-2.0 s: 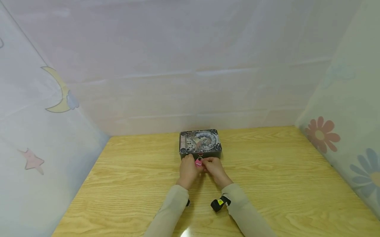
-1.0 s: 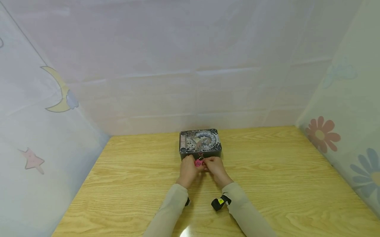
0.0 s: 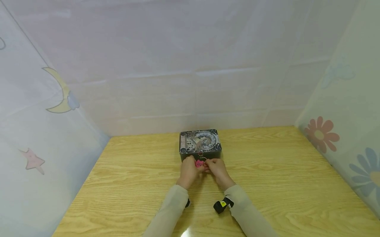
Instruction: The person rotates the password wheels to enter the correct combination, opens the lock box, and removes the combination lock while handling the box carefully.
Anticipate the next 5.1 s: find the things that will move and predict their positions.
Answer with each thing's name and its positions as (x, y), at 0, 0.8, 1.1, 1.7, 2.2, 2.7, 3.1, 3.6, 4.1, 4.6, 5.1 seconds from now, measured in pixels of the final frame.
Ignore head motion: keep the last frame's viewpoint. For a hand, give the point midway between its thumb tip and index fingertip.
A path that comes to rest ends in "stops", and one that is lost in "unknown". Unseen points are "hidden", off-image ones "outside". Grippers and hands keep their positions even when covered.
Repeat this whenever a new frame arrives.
pink combination padlock: (200, 163) (201, 164) (201, 164) (201, 164) (200, 164) (198, 162) (198, 163) (195, 162) (192, 165) (184, 167) (177, 169)
left hand: (204, 168) (205, 168) (205, 169) (204, 169) (204, 169) (202, 168) (203, 166) (200, 166) (192, 163) (185, 165) (176, 167)
right hand: (209, 165) (211, 160) (211, 161) (211, 161) (209, 160) (208, 160) (207, 159) (203, 163) (199, 164) (192, 166) (184, 170)

